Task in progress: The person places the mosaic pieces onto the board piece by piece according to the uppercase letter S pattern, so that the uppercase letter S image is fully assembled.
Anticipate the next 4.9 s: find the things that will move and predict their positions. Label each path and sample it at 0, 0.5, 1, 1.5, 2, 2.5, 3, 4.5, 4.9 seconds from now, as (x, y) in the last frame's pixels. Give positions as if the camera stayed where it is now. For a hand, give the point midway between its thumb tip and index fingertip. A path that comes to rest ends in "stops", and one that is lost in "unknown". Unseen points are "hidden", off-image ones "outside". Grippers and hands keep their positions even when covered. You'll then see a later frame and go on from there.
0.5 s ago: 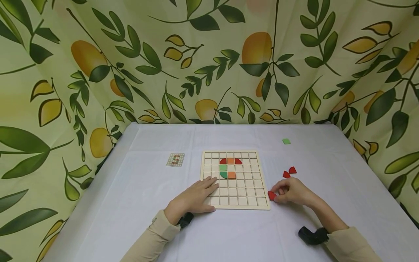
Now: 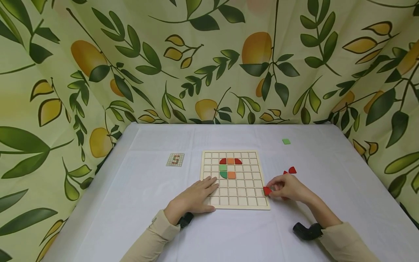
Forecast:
red quarter-circle tile: (267, 191) (263, 186) (256, 182) (250, 180) (246, 179) (242, 177) (240, 176) stops
right hand: (271, 195) (266, 190) (259, 186) (254, 184) (249, 182) (246, 181) (243, 179) stops

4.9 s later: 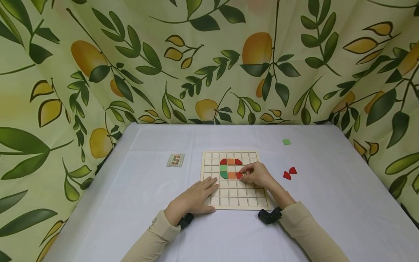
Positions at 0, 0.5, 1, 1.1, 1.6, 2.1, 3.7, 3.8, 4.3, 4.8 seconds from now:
right hand: (243, 178) (247, 176) (255, 170) (257, 170) (267, 164) (277, 156) (294, 142) (293, 142) (293, 145) (293, 145)

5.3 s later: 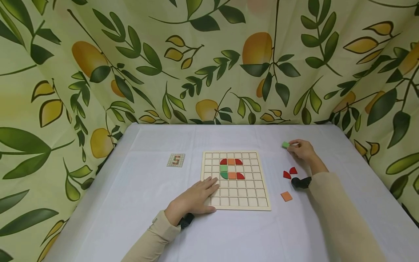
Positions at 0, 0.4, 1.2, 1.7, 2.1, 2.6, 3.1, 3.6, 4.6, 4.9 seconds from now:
light green square tile: (285, 145) (286, 146) (280, 148) (276, 150) (275, 151) (271, 154) (268, 158) (262, 163) (255, 169) (252, 173)
right hand: (293, 146) (293, 148) (287, 150) (284, 152) (281, 154) (278, 157) (274, 161) (269, 166) (261, 171) (257, 176)

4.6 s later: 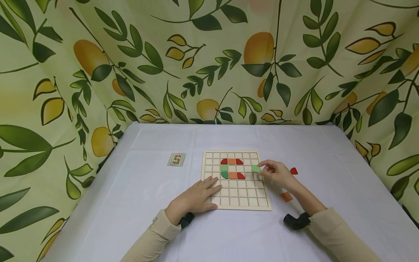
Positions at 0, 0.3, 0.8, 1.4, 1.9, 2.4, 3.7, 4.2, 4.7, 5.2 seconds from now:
light green square tile: (255, 169) (252, 173) (248, 179) (244, 183) stops
right hand: (261, 171) (258, 176) (254, 182) (250, 185) (248, 185) (247, 185) (249, 184) (258, 183) (268, 182) (279, 181)

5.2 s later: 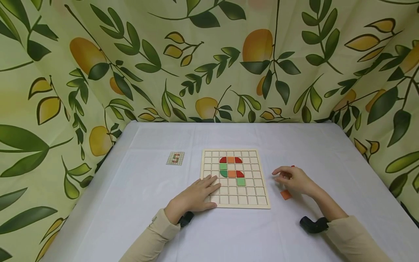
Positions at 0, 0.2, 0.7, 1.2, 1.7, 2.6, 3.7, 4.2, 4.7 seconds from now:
red quarter-circle tile: (286, 173) (286, 173) (286, 173) (286, 173) (284, 175) (284, 176) (272, 182) (266, 185) (259, 186)
right hand: (278, 180) (282, 179) (287, 178) (291, 176) (289, 178) (288, 178) (277, 185) (269, 187) (263, 188)

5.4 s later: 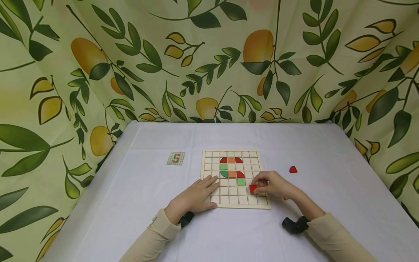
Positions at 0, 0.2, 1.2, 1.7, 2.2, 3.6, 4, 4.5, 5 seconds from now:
red quarter-circle tile: (253, 188) (251, 189) (244, 190) stops
right hand: (256, 191) (254, 191) (247, 192) (246, 193) (245, 193) (249, 192) (256, 191) (265, 192) (274, 193)

